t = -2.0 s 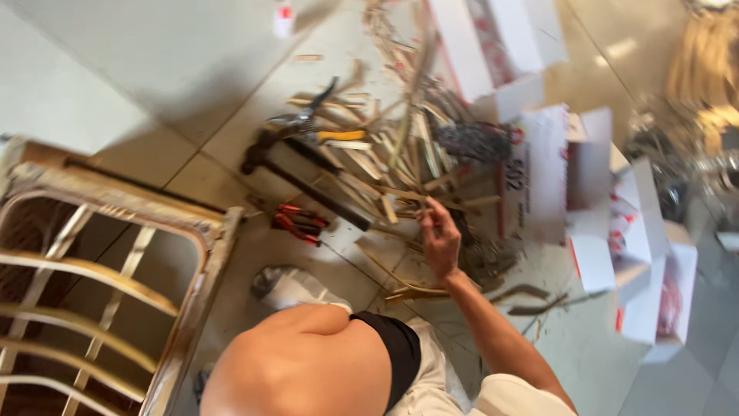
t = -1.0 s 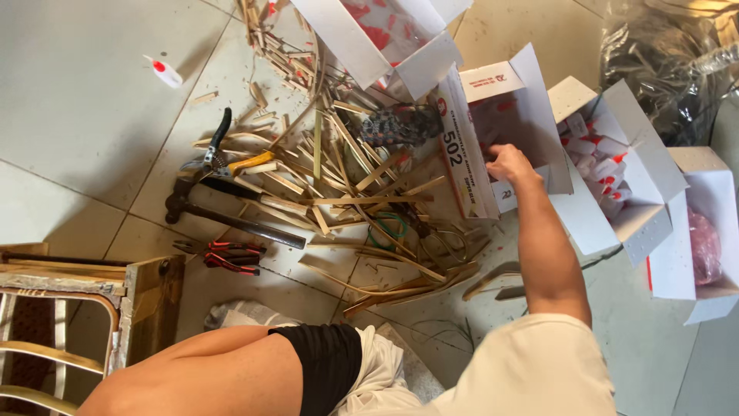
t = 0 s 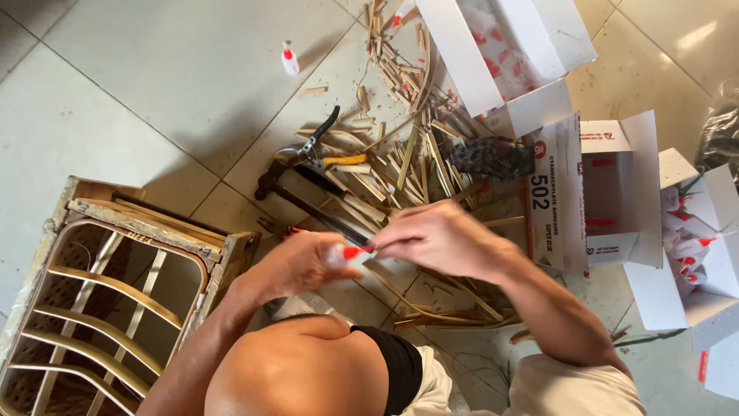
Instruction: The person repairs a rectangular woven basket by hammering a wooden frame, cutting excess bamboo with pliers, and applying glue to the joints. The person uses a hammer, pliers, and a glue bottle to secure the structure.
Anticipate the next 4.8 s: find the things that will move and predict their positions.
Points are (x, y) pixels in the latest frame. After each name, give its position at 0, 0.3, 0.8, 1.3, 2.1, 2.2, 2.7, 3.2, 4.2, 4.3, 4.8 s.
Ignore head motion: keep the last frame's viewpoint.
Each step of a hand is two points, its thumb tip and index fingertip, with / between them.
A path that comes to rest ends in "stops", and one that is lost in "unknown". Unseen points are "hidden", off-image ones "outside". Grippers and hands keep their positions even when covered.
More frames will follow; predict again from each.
glue bottle with red nozzle: (343, 255) (287, 206) (296, 187) (312, 191) (261, 201) (256, 198) (244, 188) (229, 184) (199, 178) (214, 169) (236, 154)
small red bottle cap: (368, 247) (521, 52) hidden hidden hidden hidden hidden hidden hidden hidden hidden
large brass-handled scissors: (508, 260) (508, 260) (521, 262) (507, 265) (361, 206) (358, 209) (343, 186) (460, 155) (508, 223) stops
open white box of red caps and tips: (506, 52) (506, 52) (506, 52) (506, 52) (506, 52) (506, 52) (506, 52) (506, 52) outside (517, 6) (511, 26)
left hand: (353, 276)/(342, 266) (308, 213)/(310, 215) (306, 174)/(322, 178) (301, 162)/(329, 158) (263, 192)/(264, 180) (260, 191)/(259, 181) (244, 176)/(240, 158) (243, 168)/(230, 154) (189, 167)/(203, 159) (205, 158)/(218, 155) (227, 143)/(236, 140)
right hand: (391, 249)/(381, 241) (507, 107)/(532, 59) (515, 286)/(534, 270) (501, 288)/(515, 280) (381, 239)/(412, 191) (372, 240)/(410, 193) (381, 188)/(402, 163) (464, 186)/(479, 168) (483, 67)/(498, 70) (465, 82)/(478, 86) (496, 94)/(514, 85)

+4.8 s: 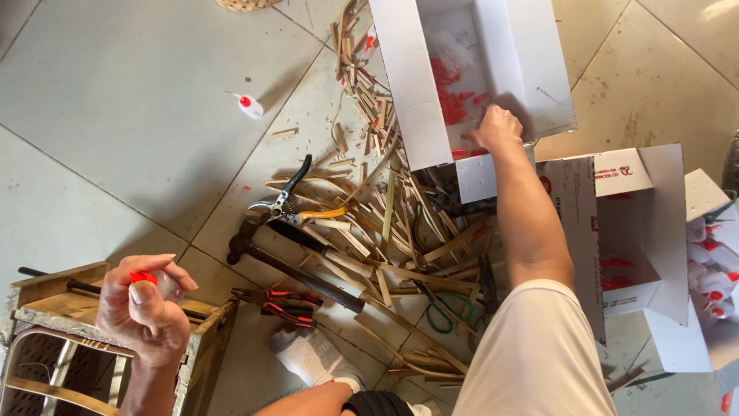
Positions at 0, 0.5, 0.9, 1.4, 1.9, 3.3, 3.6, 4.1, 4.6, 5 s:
glue bottle with red nozzle: (157, 285) (132, 288) (116, 304) (120, 301) (126, 306) (124, 389) outside outside (67, 394) (81, 383)
thin clear applicator tip: hidden hidden hidden hidden hidden (186, 343) outside outside (36, 361) (32, 331)
left hand: (139, 285)/(162, 262) (110, 290)/(135, 264) (83, 303)/(118, 282) (90, 299)/(123, 280) (95, 307)/(130, 278) (53, 402)/(163, 340) outside/(108, 371) outside/(75, 385) outside/(84, 349) (18, 398)/(96, 350)
right hand: (470, 134)/(489, 122) (499, 117)/(503, 100) (449, 129)/(448, 121) (477, 120)/(479, 108) (461, 111)/(462, 105) (190, 332)/(165, 324) outside/(45, 415) outside outside (41, 376)/(36, 366)

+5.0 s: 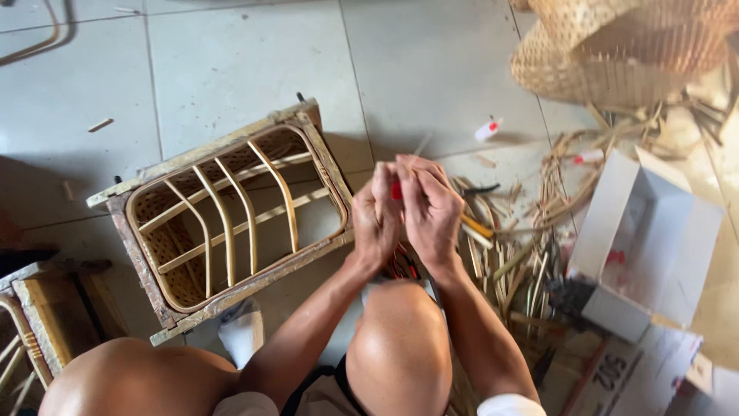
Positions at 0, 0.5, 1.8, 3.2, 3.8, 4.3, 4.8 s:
glue bottle with red nozzle: (396, 192) (394, 193) (407, 210) (407, 216) (391, 201) (415, 164) (62, 90)
green-handled scissors: (484, 366) (485, 368) (504, 311) (426, 199) (493, 291) hidden hidden
thin clear applicator tip: (420, 147) (386, 146) (410, 140) (407, 140) (409, 114) (411, 85) (275, 151)
left hand: (383, 170)/(406, 183) (399, 167)/(400, 156) (404, 175)/(405, 140) (404, 181)/(399, 140) (382, 161)/(389, 135) (404, 103)/(430, 94) unknown
right hand: (406, 171)/(399, 163) (498, 333)/(501, 324) (492, 309)/(505, 298) (425, 208)/(444, 195) (489, 289)/(504, 296) (413, 189)/(414, 164) (92, 145)/(91, 138)

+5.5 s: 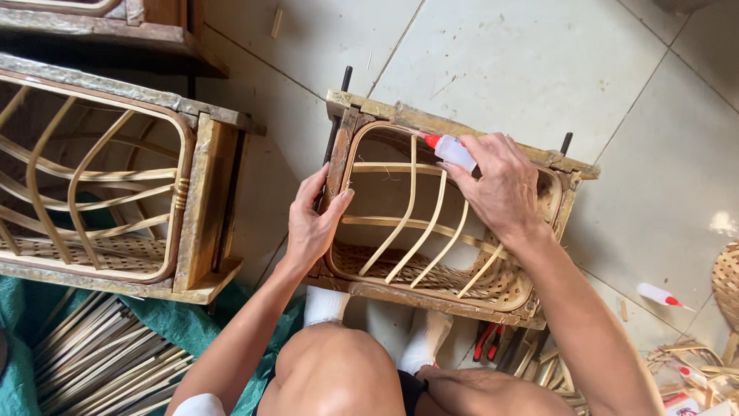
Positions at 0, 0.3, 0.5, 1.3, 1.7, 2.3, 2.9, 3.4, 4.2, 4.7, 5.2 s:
glue bottle with red nozzle: (453, 151) (449, 150) (447, 148) (481, 160) (487, 162) (516, 170) (544, 182) (588, 193) (604, 206) (578, 258) (553, 260)
thin clear applicator tip: (413, 133) (412, 137) (411, 136) (442, 144) (449, 147) (476, 152) (506, 163) (546, 174) (568, 185) (586, 218) (555, 218)
woven basket in wooden clamp frame: (439, 214) (443, 215) (443, 215) (438, 217) (436, 216) (432, 216) (427, 217) (419, 218) (412, 219) (410, 214) (408, 209)
right hand: (448, 169)/(460, 142) (447, 170)/(458, 139) (448, 167)/(457, 137) (481, 178)/(491, 149) (490, 177)/(499, 152) (515, 184)/(526, 160) (542, 196)/(556, 171) (578, 205)/(599, 180) (596, 214)/(615, 197) (575, 263)/(568, 264) (560, 261)/(547, 271)

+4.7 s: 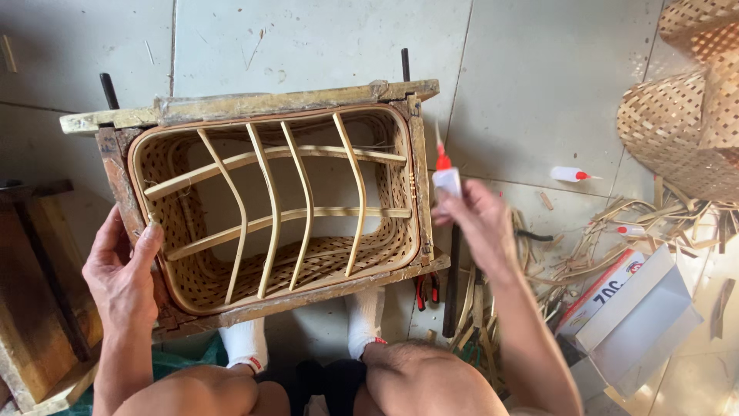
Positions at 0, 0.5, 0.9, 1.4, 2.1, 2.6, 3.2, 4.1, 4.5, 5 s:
glue bottle with red nozzle: (447, 181) (427, 192) (426, 194) (431, 226) (434, 259) (432, 267) (434, 286) (439, 291) (437, 288) (431, 288)
thin clear applicator tip: (439, 134) (411, 148) (410, 150) (416, 182) (420, 215) (419, 224) (421, 245) (404, 275) (398, 273) (388, 273)
woven basket in wooden clamp frame: (275, 206) (273, 203) (271, 203) (270, 204) (270, 204) (274, 210) (272, 207) (290, 175) (290, 181) (285, 180)
left hand: (155, 230)/(127, 200) (154, 231)/(127, 202) (153, 231)/(125, 202) (154, 230)/(126, 200) (154, 231)/(126, 200) (156, 234)/(128, 202) (155, 233)/(128, 204) (163, 194)/(124, 145) (148, 209)/(102, 176) (149, 276)/(95, 253)
right hand: (442, 190)/(443, 190) (432, 192)/(428, 205) (430, 192)/(426, 206) (433, 226)/(427, 233) (436, 261)/(430, 269) (436, 266)/(429, 276) (437, 287)/(430, 296) (435, 304)/(448, 277) (437, 297)/(443, 273) (435, 300)/(435, 276)

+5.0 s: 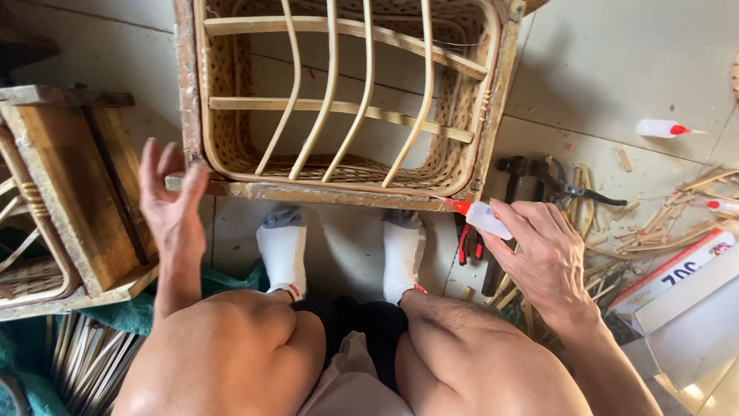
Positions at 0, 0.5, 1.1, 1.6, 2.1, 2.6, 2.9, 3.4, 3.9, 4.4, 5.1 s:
glue bottle with red nozzle: (486, 218) (465, 216) (437, 214) (434, 217) (399, 208) (366, 207) (363, 204) (337, 202) (319, 199) (311, 195) (182, 115)
thin clear applicator tip: (440, 199) (418, 198) (391, 194) (388, 197) (351, 192) (316, 193) (313, 190) (287, 191) (270, 191) (260, 188) (178, 160)
left hand: (200, 171)/(151, 144) (214, 176)/(177, 145) (226, 182)/(179, 146) (226, 183)/(179, 146) (231, 189)/(179, 146) (235, 192)/(177, 148) (237, 192)/(180, 150) (233, 194)/(181, 151) (232, 195)/(184, 152) (228, 196)/(186, 152) (223, 192)/(183, 152)
right hand: (487, 233)/(494, 204) (467, 231)/(472, 203) (439, 227)/(443, 200) (436, 229)/(438, 200) (402, 224)/(404, 193) (369, 226)/(372, 193) (366, 222)/(369, 192) (342, 221)/(341, 190) (323, 216)/(322, 186) (314, 208)/(311, 184) (192, 99)/(158, 96)

